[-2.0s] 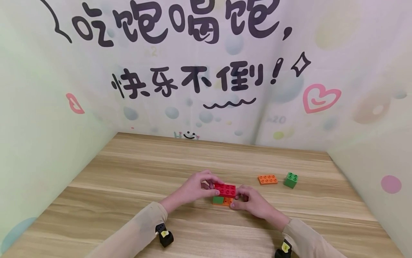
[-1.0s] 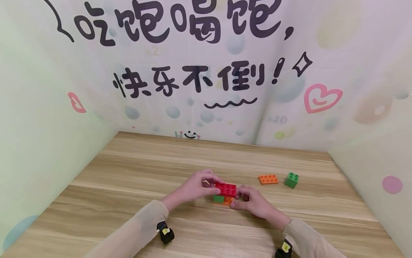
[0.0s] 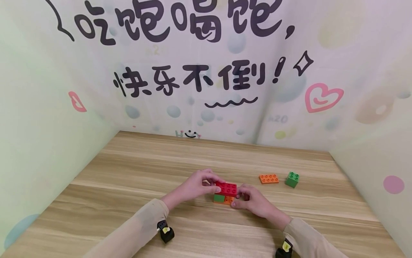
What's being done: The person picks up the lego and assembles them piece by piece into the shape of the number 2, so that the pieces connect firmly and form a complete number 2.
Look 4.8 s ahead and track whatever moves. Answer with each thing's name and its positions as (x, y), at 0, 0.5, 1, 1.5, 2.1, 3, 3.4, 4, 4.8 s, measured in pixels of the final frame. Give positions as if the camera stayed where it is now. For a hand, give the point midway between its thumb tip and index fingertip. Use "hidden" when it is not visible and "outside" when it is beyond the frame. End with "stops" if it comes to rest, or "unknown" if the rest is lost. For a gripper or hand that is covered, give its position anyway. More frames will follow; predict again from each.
right hand: (231, 201) (231, 201) (231, 201) (232, 202) (231, 201) (232, 201) (232, 200) (232, 201) (246, 180)

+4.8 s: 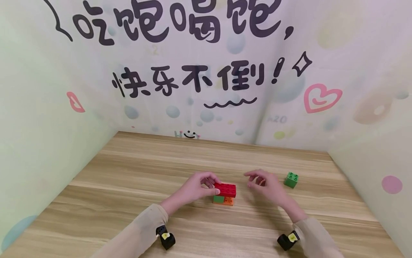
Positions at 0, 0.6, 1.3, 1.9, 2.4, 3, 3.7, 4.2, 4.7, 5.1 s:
green square lego brick: (292, 180) (292, 180) (292, 180) (291, 179) (291, 179) (290, 176) (283, 170) (274, 165) (262, 162) (255, 163)
right hand: (245, 180) (274, 165) (287, 171) (289, 176) (291, 178) (290, 174) (283, 168) (273, 164) (264, 161) (257, 162)

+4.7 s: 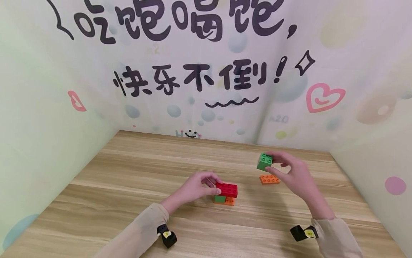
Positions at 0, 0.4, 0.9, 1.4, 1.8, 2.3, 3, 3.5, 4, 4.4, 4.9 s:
green square lego brick: (265, 162) (257, 163) (249, 164) (243, 168) (240, 171) (237, 175) (234, 181) stops
right hand: (266, 161) (259, 162) (250, 164) (243, 168) (240, 171) (237, 175) (233, 181) stops

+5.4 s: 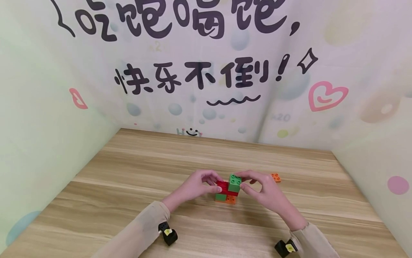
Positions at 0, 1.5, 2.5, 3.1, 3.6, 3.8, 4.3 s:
right hand: (236, 181) (235, 181) (236, 181) (242, 170) (256, 160) (259, 159) (265, 160)

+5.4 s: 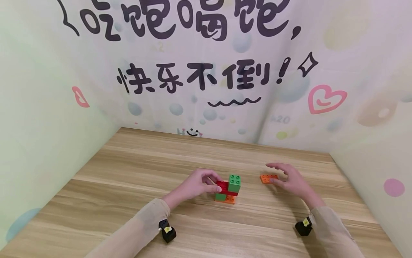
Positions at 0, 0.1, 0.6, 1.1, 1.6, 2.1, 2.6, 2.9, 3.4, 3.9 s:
flat orange lego plate: (269, 178) (269, 178) (269, 178) (270, 178) (269, 179) (269, 179) (270, 174) (268, 171) (262, 168) (254, 165)
right hand: (266, 172) (266, 173) (267, 176) (268, 178) (267, 179) (268, 178) (268, 174) (267, 171) (261, 168) (254, 166)

